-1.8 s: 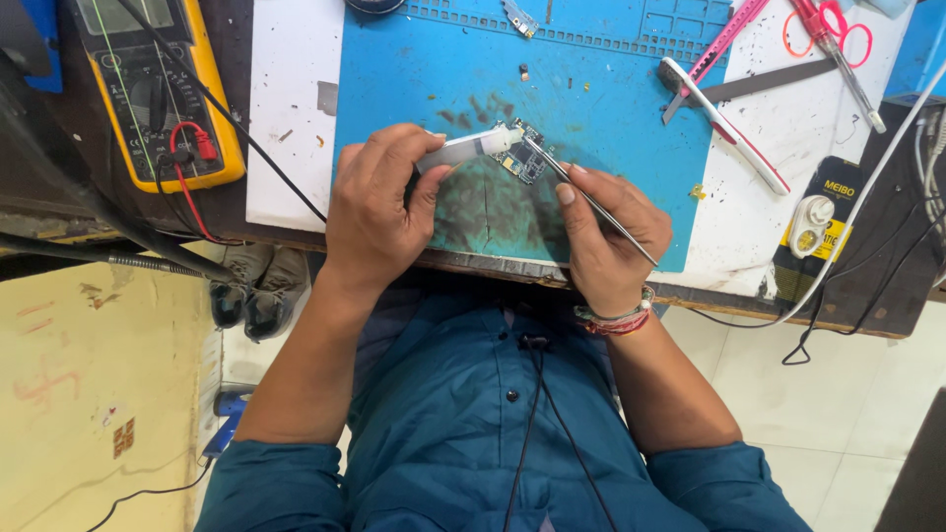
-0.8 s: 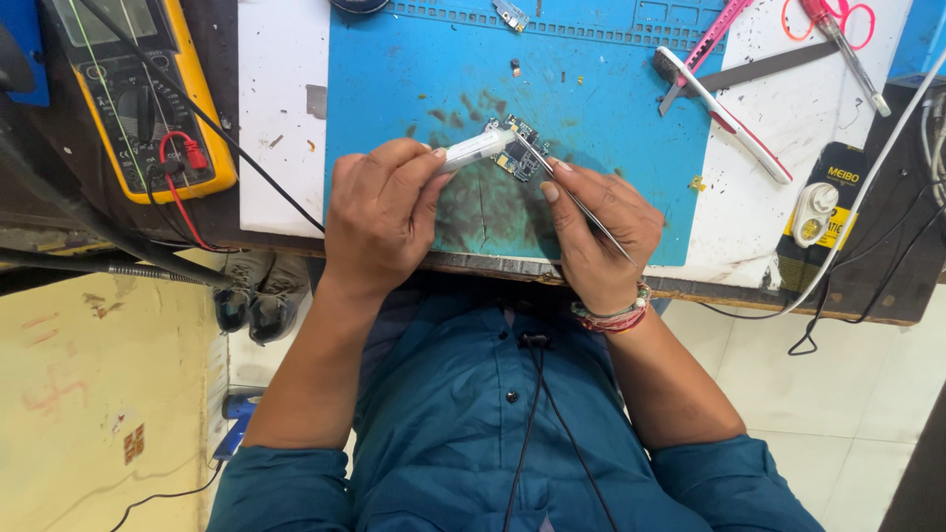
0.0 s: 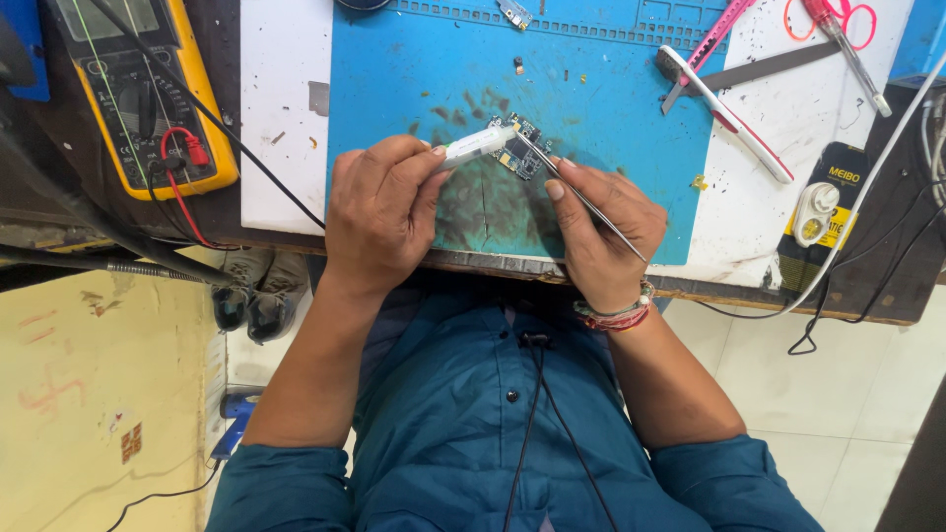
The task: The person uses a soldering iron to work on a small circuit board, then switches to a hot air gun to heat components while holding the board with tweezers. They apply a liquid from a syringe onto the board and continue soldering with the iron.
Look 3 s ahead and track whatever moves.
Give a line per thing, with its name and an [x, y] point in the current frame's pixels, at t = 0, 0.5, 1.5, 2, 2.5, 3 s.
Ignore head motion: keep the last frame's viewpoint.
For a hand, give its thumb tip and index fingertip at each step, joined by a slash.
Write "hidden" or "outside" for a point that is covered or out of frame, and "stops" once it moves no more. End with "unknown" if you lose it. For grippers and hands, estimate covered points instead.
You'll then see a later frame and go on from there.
clear plastic syringe: [461, 149] [447, 140] [415, 111] stops
left hand: [445, 172]/[440, 152] [432, 164]/[423, 142] [486, 186]/[471, 158] stops
right hand: [553, 185]/[562, 161] [559, 181]/[569, 156] [544, 184]/[551, 169] stops

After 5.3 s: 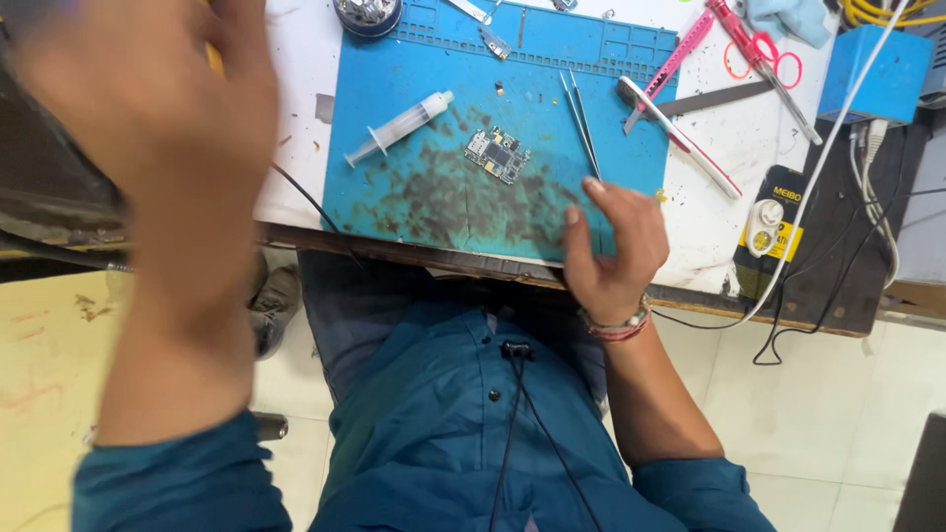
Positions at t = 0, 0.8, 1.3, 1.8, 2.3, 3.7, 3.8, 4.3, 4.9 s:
metal tweezers: [581, 124] [578, 117] [527, 210] [395, 128] stops
black soldering iron: hidden [639, 198] [612, 203] [533, 139] [568, 193] [551, 216] stops
right hand: [571, 200]/[593, 176] [611, 169]/[618, 169] [559, 216]/[582, 225] [490, 174]/[504, 139] [553, 181]/[569, 164] [521, 194]/[532, 192] stops

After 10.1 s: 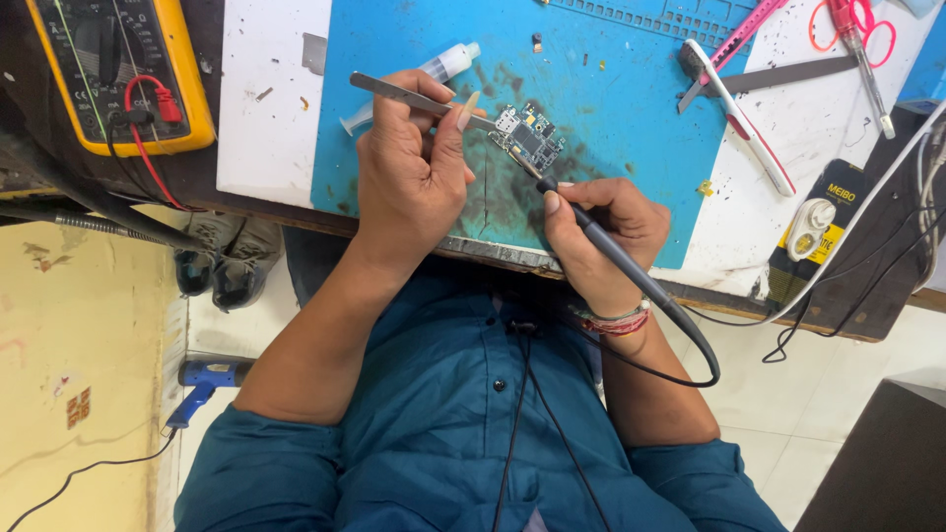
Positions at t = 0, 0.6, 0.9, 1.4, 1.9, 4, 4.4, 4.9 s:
metal tweezers: [420, 102] [421, 102] [422, 103] [422, 103] [423, 103] [493, 127] stops
black soldering iron: [587, 223] [587, 222] [586, 223] [587, 223] [587, 224] [602, 184] [595, 186] [589, 190]
right hand: [553, 192]/[566, 192] [553, 193]/[567, 193] [552, 193]/[565, 192] [554, 193]/[567, 193] [554, 193]/[567, 193] [557, 163]/[592, 115] [551, 168]/[584, 121] [548, 172]/[580, 126]

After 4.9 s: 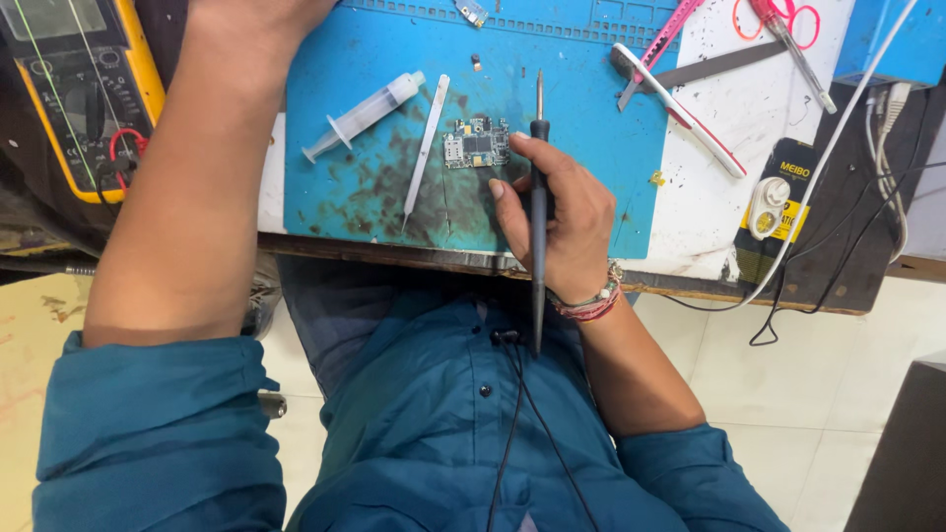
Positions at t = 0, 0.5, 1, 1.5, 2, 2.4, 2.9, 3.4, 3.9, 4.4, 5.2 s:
metal tweezers: [426, 149] [426, 149] [414, 129] [399, 124] [390, 120] stops
black soldering iron: [538, 195] [539, 191] [518, 184] [501, 159] [557, 208] [555, 238] [556, 248] stops
right hand: [500, 181]/[519, 137] [491, 183]/[522, 130] [499, 174]/[501, 128] [441, 170]/[495, 99] [532, 201]/[556, 156] [526, 211]/[537, 204] [516, 212]/[535, 216] stops

